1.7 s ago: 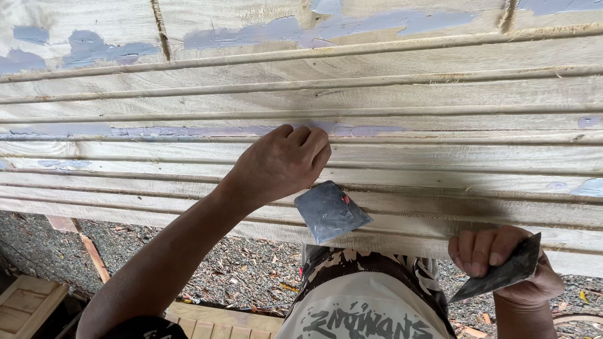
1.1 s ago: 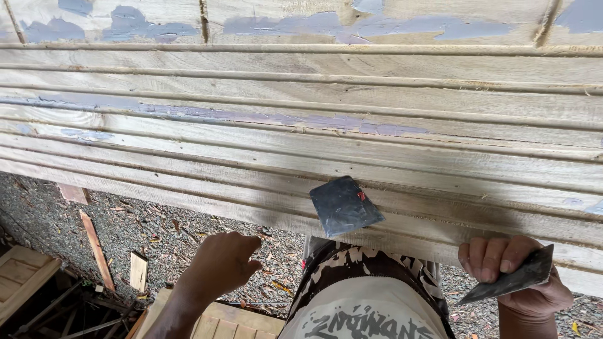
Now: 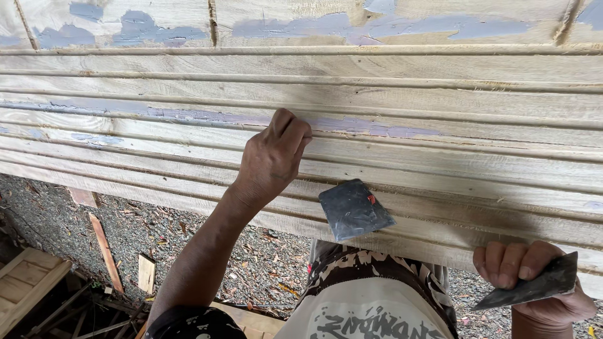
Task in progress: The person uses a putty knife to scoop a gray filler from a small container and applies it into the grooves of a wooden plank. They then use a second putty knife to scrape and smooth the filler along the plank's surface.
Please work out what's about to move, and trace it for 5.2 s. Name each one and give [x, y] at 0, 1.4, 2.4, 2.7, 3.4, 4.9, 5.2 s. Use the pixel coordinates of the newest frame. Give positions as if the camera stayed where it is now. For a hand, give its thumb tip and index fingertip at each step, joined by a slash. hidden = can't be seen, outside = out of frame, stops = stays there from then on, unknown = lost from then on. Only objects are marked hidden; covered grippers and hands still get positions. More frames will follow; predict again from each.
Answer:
left hand: [308, 135]/[303, 138] [336, 137]/[328, 141] [248, 161]/[246, 161] [245, 131]/[242, 132] [306, 219]/[298, 226] [287, 282]/[283, 279] [305, 210]/[302, 212]
right hand: [564, 278]/[527, 272] [561, 279]/[526, 277] [544, 287]/[547, 269] [551, 283]/[547, 272] [562, 268]/[540, 279] [569, 282]/[528, 284] [561, 286]/[529, 282]

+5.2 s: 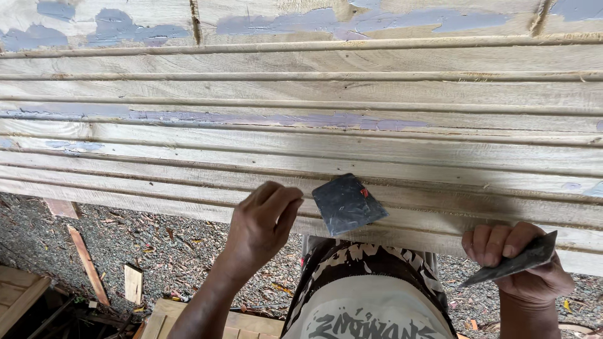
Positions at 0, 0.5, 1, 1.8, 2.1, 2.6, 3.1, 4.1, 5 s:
plain dark metal putty scraper blade: [520, 261] [372, 141] [344, 130] [361, 124] [358, 127] [356, 108] [439, 151] [520, 236] [548, 287]
left hand: [301, 199]/[298, 201] [295, 157]/[295, 149] [295, 159]/[293, 148] [298, 159]/[297, 150] [298, 159]/[299, 151] [298, 159]/[298, 151] [308, 130]/[314, 122] [275, 260]/[290, 256] [288, 276]/[297, 261]
right hand: [536, 259]/[509, 258] [383, 155]/[382, 145] [354, 138]/[350, 128] [369, 136]/[369, 124] [366, 139]/[365, 127] [366, 129]/[365, 115] [437, 168]/[434, 163] [526, 249]/[528, 240] [592, 289]/[537, 275]

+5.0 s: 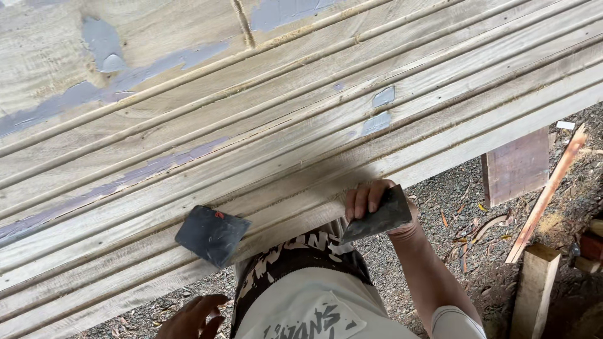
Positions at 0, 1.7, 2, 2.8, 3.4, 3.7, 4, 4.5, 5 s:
plain dark metal putty scraper blade: [382, 216] [395, 228] [409, 223] [368, 118] [327, 120] [319, 116] [325, 122] [318, 135] [306, 164]
left hand: [223, 322]/[228, 302] [260, 242]/[255, 234] [271, 230]/[267, 222] [210, 207]/[198, 201] [223, 171]/[211, 161] [228, 174]/[200, 161] [188, 186]/[161, 180] [112, 300]/[115, 326] [171, 188]/[164, 182]
right hand: [403, 201]/[373, 210] [412, 221]/[394, 222] [421, 213]/[406, 215] [379, 127]/[370, 131] [341, 126]/[333, 127] [332, 122]/[323, 122] [330, 121]/[323, 120] [328, 132]/[315, 127] [318, 160]/[302, 154]

